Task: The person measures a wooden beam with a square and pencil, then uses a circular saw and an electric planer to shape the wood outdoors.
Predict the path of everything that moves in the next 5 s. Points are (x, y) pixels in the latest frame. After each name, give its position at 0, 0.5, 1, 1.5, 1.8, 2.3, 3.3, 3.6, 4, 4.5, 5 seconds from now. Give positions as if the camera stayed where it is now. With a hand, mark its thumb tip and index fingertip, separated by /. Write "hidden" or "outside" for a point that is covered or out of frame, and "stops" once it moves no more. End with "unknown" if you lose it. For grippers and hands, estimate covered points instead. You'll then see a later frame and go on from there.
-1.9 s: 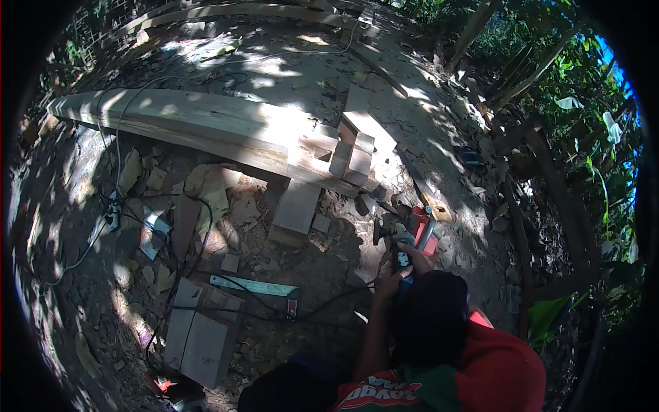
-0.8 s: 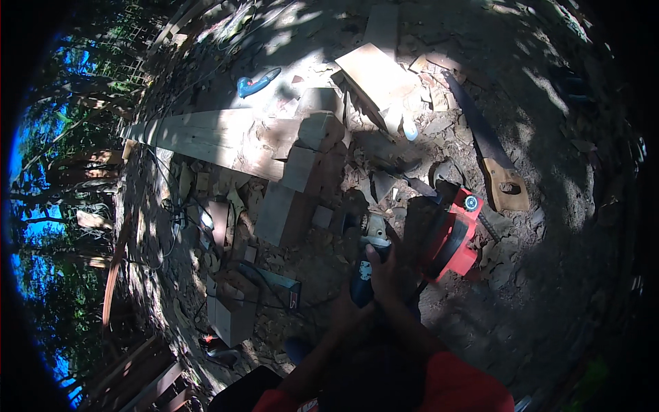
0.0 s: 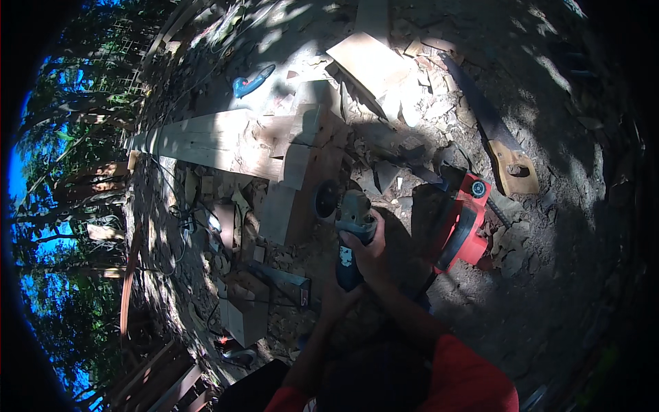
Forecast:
blue angle grinder with sanding disc: (350, 245) (351, 241) (349, 244) (353, 241) (354, 239) (353, 232) (349, 220) (348, 221) (350, 215) (352, 230) (353, 226)
left hand: (368, 286)/(344, 259) (364, 282)/(343, 254) (366, 287)/(343, 259) (370, 280)/(345, 255) (370, 276)/(346, 250) (370, 274)/(345, 247) (368, 263)/(341, 235) (368, 265)/(342, 236) (368, 260)/(343, 234) (367, 267)/(343, 240) (368, 271)/(346, 248)
right hand: (345, 234)/(367, 211) (345, 230)/(366, 209) (344, 234)/(367, 212) (343, 231)/(367, 207) (345, 227)/(369, 203) (345, 223)/(370, 199) (340, 211)/(365, 186) (341, 211)/(365, 187) (341, 207)/(366, 182) (341, 214)/(370, 190) (345, 217)/(369, 193)

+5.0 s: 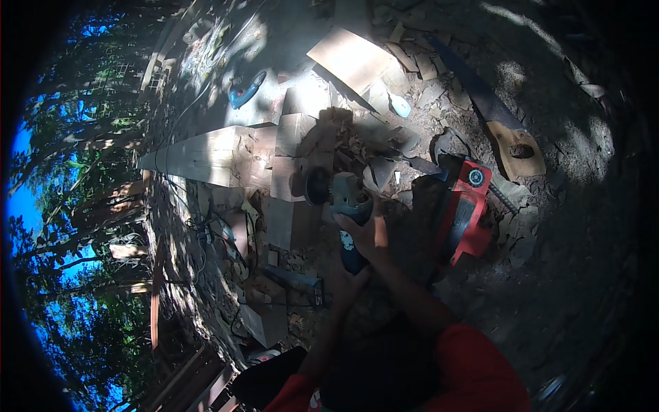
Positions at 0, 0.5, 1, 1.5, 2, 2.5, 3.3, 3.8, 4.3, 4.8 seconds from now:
blue angle grinder with sanding disc: (351, 227) (353, 241) (352, 228) (351, 245) (351, 202) (354, 180) (355, 204) (354, 203) (353, 205) (357, 231)
left hand: (371, 269)/(348, 247) (376, 276)/(351, 255) (373, 267)/(348, 243) (375, 279)/(343, 251) (371, 249)/(345, 223) (374, 230)/(345, 203) (378, 245)/(349, 221) (376, 245)/(345, 221) (375, 250)/(349, 225) (381, 268)/(352, 244)
right hand: (339, 220)/(364, 192) (337, 233)/(362, 203) (340, 218)/(361, 192) (337, 236)/(362, 206) (338, 194)/(365, 170) (342, 169)/(368, 149) (342, 191)/(368, 166) (340, 190)/(363, 168) (342, 194)/(366, 169) (343, 221)/(365, 192)

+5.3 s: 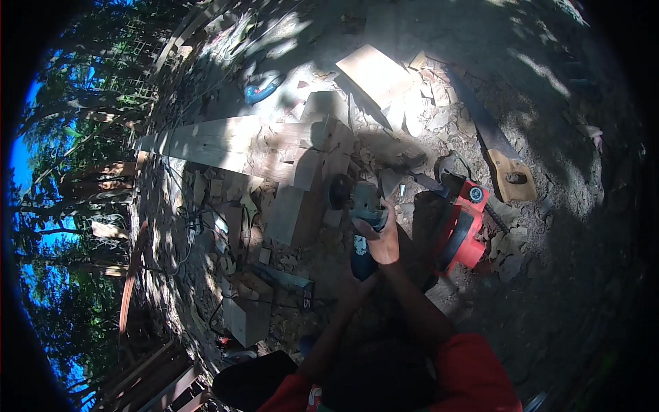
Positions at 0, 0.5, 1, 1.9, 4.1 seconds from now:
blue angle grinder with sanding disc: (364, 234) (362, 243) (387, 247) (182, 233) (201, 292)
left hand: (381, 273)/(358, 251) (379, 278)/(357, 255) (391, 289)/(364, 261) (186, 261)/(191, 259) (228, 308)/(230, 291)
right hand: (355, 222)/(379, 201) (354, 233)/(377, 210) (388, 238)/(396, 218) (343, 289)/(348, 279) (365, 272)/(371, 267)

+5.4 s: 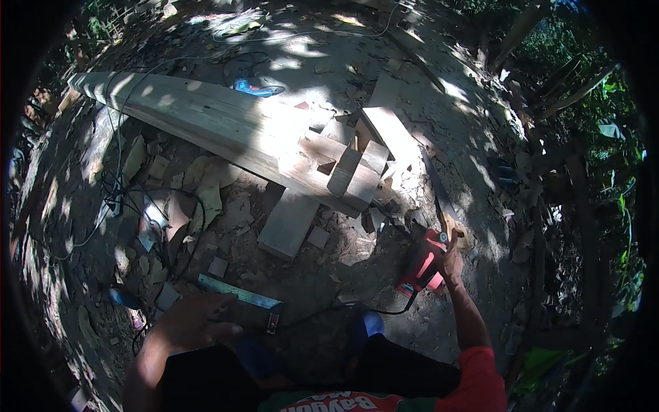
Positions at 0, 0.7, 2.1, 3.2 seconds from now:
left hand: (239, 333)/(230, 298) (241, 328)/(233, 293) (247, 321)/(239, 291) (248, 327)/(242, 292)
right hand: (430, 249)/(453, 232) (437, 245)/(448, 233) (423, 256)/(437, 244) (443, 235)/(453, 227)

